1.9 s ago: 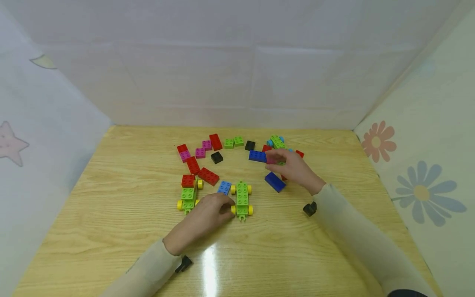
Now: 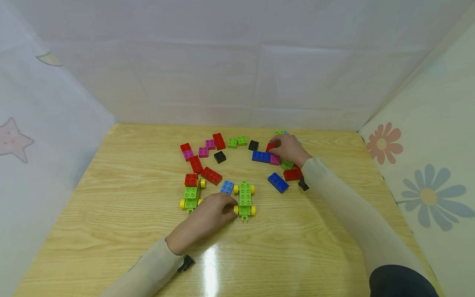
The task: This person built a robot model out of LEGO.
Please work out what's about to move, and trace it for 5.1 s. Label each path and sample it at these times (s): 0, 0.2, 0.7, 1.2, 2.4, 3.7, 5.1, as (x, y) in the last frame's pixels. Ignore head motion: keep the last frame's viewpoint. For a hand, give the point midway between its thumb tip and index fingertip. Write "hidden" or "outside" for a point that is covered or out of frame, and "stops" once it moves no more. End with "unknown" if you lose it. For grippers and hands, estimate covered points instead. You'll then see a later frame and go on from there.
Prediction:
small square red brick: (271, 148) (272, 147) (271, 145) (270, 145) (260, 168) (247, 186) (247, 188)
right hand: (264, 147) (264, 147) (263, 145) (262, 146) (251, 167) (238, 187) (238, 189)

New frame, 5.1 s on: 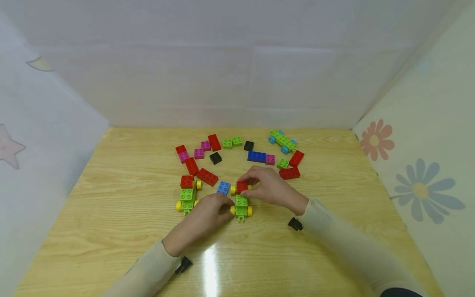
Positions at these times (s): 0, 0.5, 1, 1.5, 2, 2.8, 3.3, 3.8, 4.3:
green LEGO car base with yellow wheels: (241, 202) (242, 202) (242, 202) (242, 202) (242, 202) (242, 199) (241, 192) (236, 185) (235, 185)
small square red brick: (242, 187) (242, 187) (242, 187) (242, 187) (242, 187) (242, 185) (241, 178) (236, 171) (235, 171)
light blue flat LEGO plate: (223, 190) (223, 190) (223, 190) (223, 190) (223, 190) (223, 190) (225, 185) (221, 179) (220, 179)
left hand: (227, 210) (227, 211) (227, 210) (227, 211) (227, 212) (228, 210) (225, 202) (220, 196) (216, 191)
right hand: (234, 189) (235, 188) (241, 183) (251, 177) (260, 173) (275, 170) (282, 167) stops

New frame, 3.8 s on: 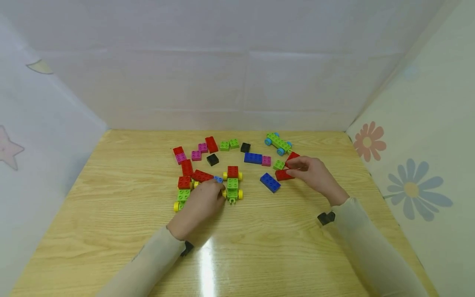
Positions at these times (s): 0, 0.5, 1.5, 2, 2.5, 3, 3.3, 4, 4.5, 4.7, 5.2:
light blue flat LEGO plate: (218, 180) (217, 180) (216, 182) (213, 180) (232, 196) (248, 211) stops
left hand: (217, 196) (213, 192) (204, 190) (203, 184) (219, 198) (235, 212) (236, 211) (232, 214) stops
right hand: (281, 168) (278, 170) (279, 170) (276, 171) (263, 184) (248, 211) (246, 213) (247, 214) (248, 210) (257, 194) (269, 181)

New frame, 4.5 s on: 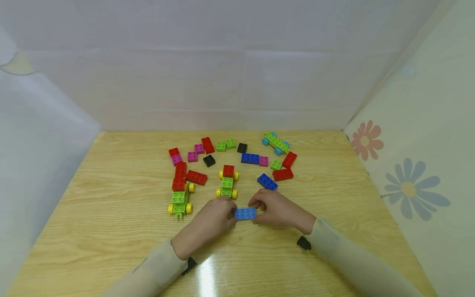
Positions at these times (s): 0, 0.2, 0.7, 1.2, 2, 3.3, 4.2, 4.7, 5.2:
dark blue rectangular brick: (267, 182) (267, 182) (267, 182) (267, 182) (269, 183) (262, 200) (257, 210) stops
right hand: (246, 212) (254, 196) (266, 181) (265, 185) (266, 186) (261, 202) (256, 210) stops

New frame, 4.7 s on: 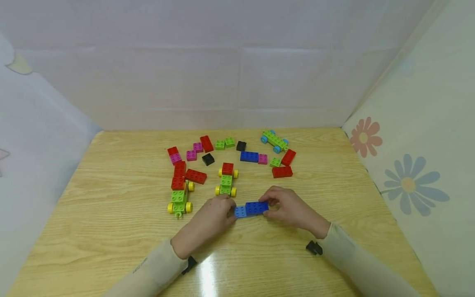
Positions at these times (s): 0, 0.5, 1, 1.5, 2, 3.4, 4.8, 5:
dark blue rectangular brick: (257, 208) (257, 208) (264, 196) (265, 190) stops
red rectangular brick: (282, 172) (282, 172) (282, 172) (282, 172) (281, 171) (272, 180) (258, 208) (258, 207)
left hand: (228, 214) (229, 213) (228, 213) (229, 213) (228, 213) (228, 213) (244, 206) (245, 208)
right hand: (256, 209) (256, 208) (262, 197) (265, 189) (281, 170) (270, 181) (256, 209) (256, 209)

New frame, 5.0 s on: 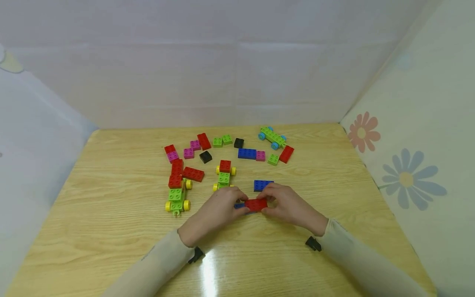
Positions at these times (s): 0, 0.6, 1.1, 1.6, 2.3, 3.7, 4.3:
light blue flat LEGO plate: (242, 207) (242, 206) (242, 206) (244, 207) (271, 198) (289, 198) (289, 199)
red rectangular brick: (256, 205) (256, 204) (256, 205) (258, 206) (285, 196) (303, 197) (303, 196)
left hand: (243, 205) (243, 207) (243, 207) (241, 208) (235, 210) (281, 159) (281, 157)
right hand: (254, 207) (246, 206) (246, 206) (249, 207) (276, 197) (295, 197) (294, 197)

